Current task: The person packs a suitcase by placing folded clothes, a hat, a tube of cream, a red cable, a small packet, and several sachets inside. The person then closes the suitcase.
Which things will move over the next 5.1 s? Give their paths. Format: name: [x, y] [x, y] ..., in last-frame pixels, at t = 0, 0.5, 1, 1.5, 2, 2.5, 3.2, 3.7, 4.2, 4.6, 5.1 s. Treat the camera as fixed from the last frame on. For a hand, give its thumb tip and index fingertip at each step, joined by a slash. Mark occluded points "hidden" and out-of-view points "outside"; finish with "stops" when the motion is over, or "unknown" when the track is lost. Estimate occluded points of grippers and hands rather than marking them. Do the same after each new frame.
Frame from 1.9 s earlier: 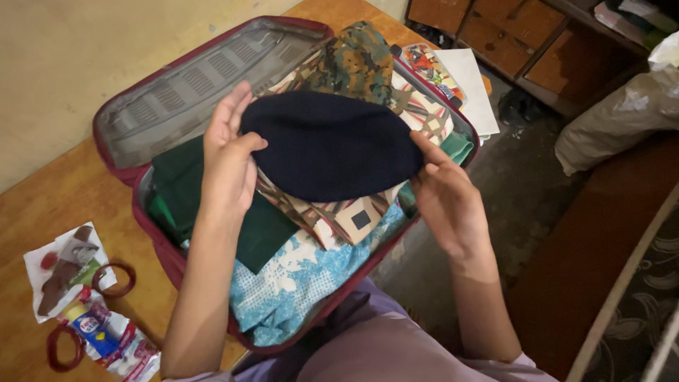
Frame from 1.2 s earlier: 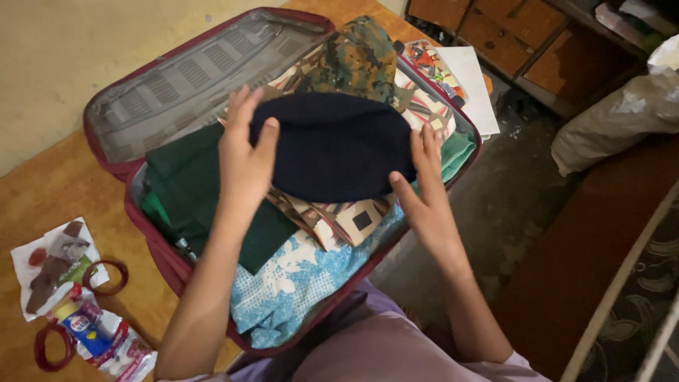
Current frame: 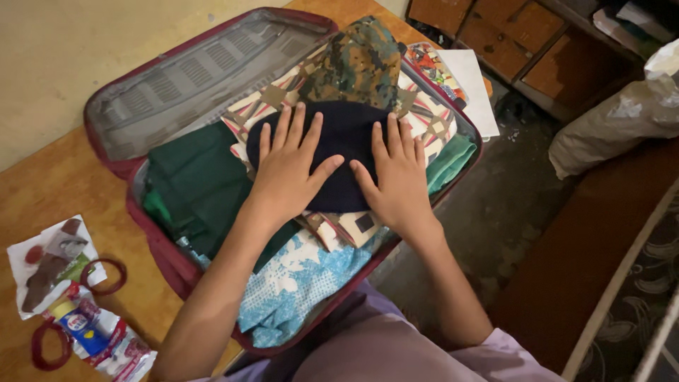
left hand: [339, 159]/[316, 112] [339, 157]/[318, 114] [340, 153]/[321, 111] [340, 144]/[321, 100] [344, 118]/[339, 79] [347, 121]/[341, 82] [349, 118]/[342, 79] [347, 121]/[340, 82] [345, 121]/[336, 82] [346, 124]/[337, 83] [335, 138]/[331, 93]
right hand: [354, 164]/[380, 121] [355, 160]/[379, 122] [355, 157]/[382, 120] [348, 147]/[369, 123] [346, 107]/[356, 73] [346, 114]/[361, 77] [350, 116]/[353, 79] [349, 119]/[353, 81] [348, 119]/[356, 81] [348, 120]/[359, 82] [337, 142]/[350, 97]

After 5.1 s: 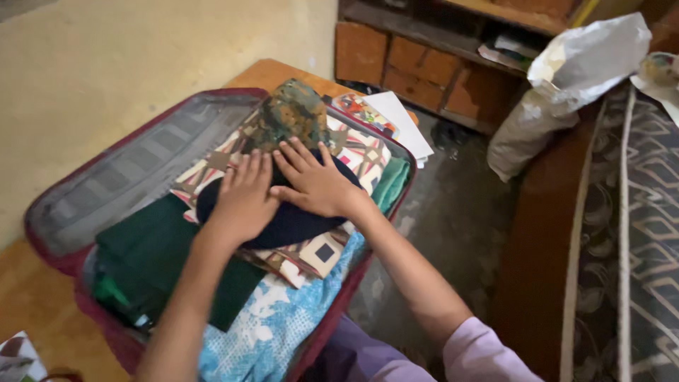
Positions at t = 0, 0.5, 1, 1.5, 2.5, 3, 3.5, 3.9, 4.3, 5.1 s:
left hand: [277, 190]/[264, 154] [267, 201]/[254, 172] [270, 202]/[254, 172] [279, 208]/[265, 168] [119, 216]/[104, 196] unknown
right hand: [277, 192]/[280, 153] [273, 198]/[278, 159] [274, 199]/[277, 160] [281, 196]/[280, 159] [279, 199]/[278, 160] [282, 201]/[282, 160] [294, 204]/[291, 162] [285, 200]/[283, 159] stops

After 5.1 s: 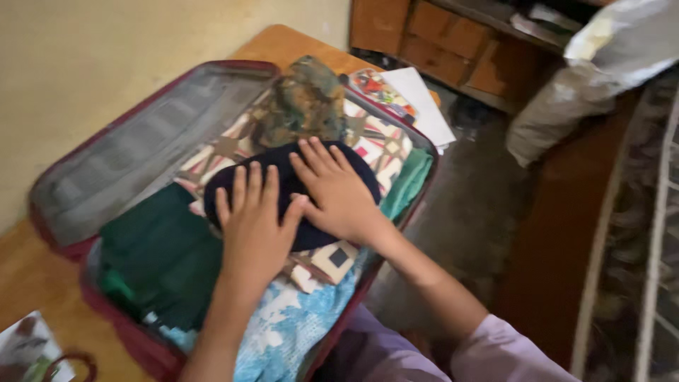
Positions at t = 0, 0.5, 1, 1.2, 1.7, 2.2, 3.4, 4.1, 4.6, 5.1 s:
left hand: [300, 202]/[271, 168] [305, 204]/[283, 169] [306, 224]/[280, 169] [308, 249]/[278, 170] [309, 254]/[276, 170] [298, 257]/[275, 175] [292, 251]/[266, 182] [261, 206]/[220, 168] [260, 203]/[221, 169] [309, 151]/[280, 116]
right hand: [296, 200]/[295, 155] [300, 202]/[303, 155] [302, 205]/[306, 156] [297, 227]/[310, 167] [296, 229]/[308, 168] [304, 246]/[308, 176] [319, 254]/[316, 184] [332, 193]/[339, 150] [331, 187]/[339, 146] [315, 150]/[323, 108]

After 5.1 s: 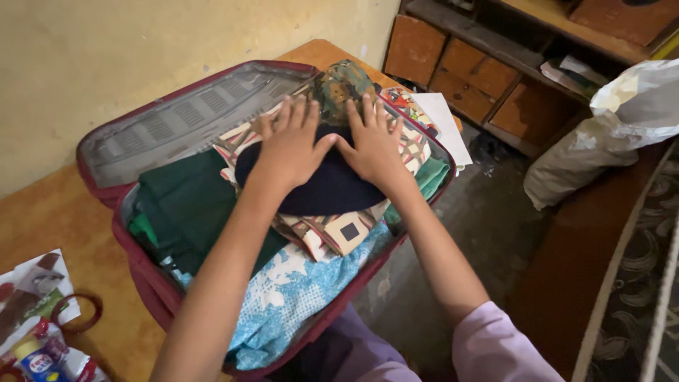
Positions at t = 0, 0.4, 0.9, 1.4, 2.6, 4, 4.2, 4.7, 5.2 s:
maroon suitcase with grey lining: [272, 205] [272, 205] [272, 205] [272, 205] [272, 205] [258, 172] [256, 179] [277, 189] [282, 187]
left hand: [331, 137]/[311, 102] [337, 145]/[320, 116] [337, 105]/[324, 90] [340, 101]/[330, 77] [271, 158]/[254, 136] [253, 151]/[241, 126] [250, 153]/[240, 128] [248, 159]/[241, 130] [249, 160]/[244, 132]
right hand: [336, 138]/[350, 103] [338, 145]/[347, 112] [354, 99]/[358, 93] [343, 93]/[338, 77] [365, 145]/[366, 115] [390, 146]/[380, 137] [389, 147]/[378, 138] [388, 152]/[390, 127] [392, 151]/[383, 139]

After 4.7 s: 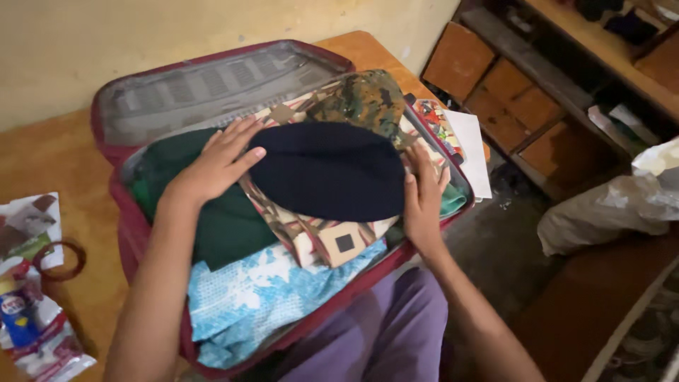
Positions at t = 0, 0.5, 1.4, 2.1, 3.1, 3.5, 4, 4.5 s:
maroon suitcase with grey lining: [281, 193] [285, 194] [286, 179] [292, 187] [288, 149] [288, 149] [294, 160] [291, 152]
left hand: [260, 155]/[260, 124] [261, 156]/[262, 126] [267, 150]/[264, 116] [265, 145]/[260, 113] [270, 142]/[257, 111] [216, 88]/[202, 78] [207, 115]/[191, 104] [191, 102]/[179, 103]
right hand: [408, 176]/[415, 149] [412, 176]/[406, 160] [410, 176]/[403, 155] [414, 165]/[403, 150] [419, 122]/[419, 104] [278, 90]/[269, 85] [269, 98]/[271, 89] [262, 81]/[263, 72]

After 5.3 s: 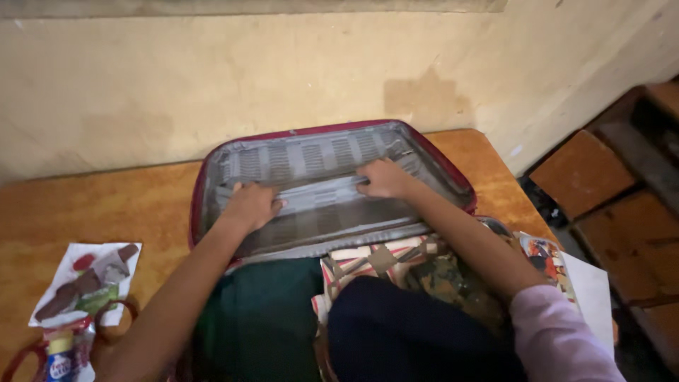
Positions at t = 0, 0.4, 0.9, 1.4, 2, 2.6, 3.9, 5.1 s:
maroon suitcase with grey lining: [355, 281] [358, 280] [356, 275] [350, 268] [343, 271] [346, 275] [352, 244] [347, 304]
left hand: [285, 204]/[275, 202] [282, 203]/[273, 201] [278, 189]/[267, 187] [264, 150]/[252, 147] [243, 113]/[236, 111] [238, 112]/[238, 110] [271, 119]/[269, 108] [278, 298]/[253, 260]
right hand: [360, 189]/[365, 180] [359, 188]/[363, 177] [357, 175]/[361, 163] [364, 142]/[371, 131] [374, 100]/[388, 96] [389, 90]/[400, 87] [375, 92]/[391, 90] [332, 277]/[351, 225]

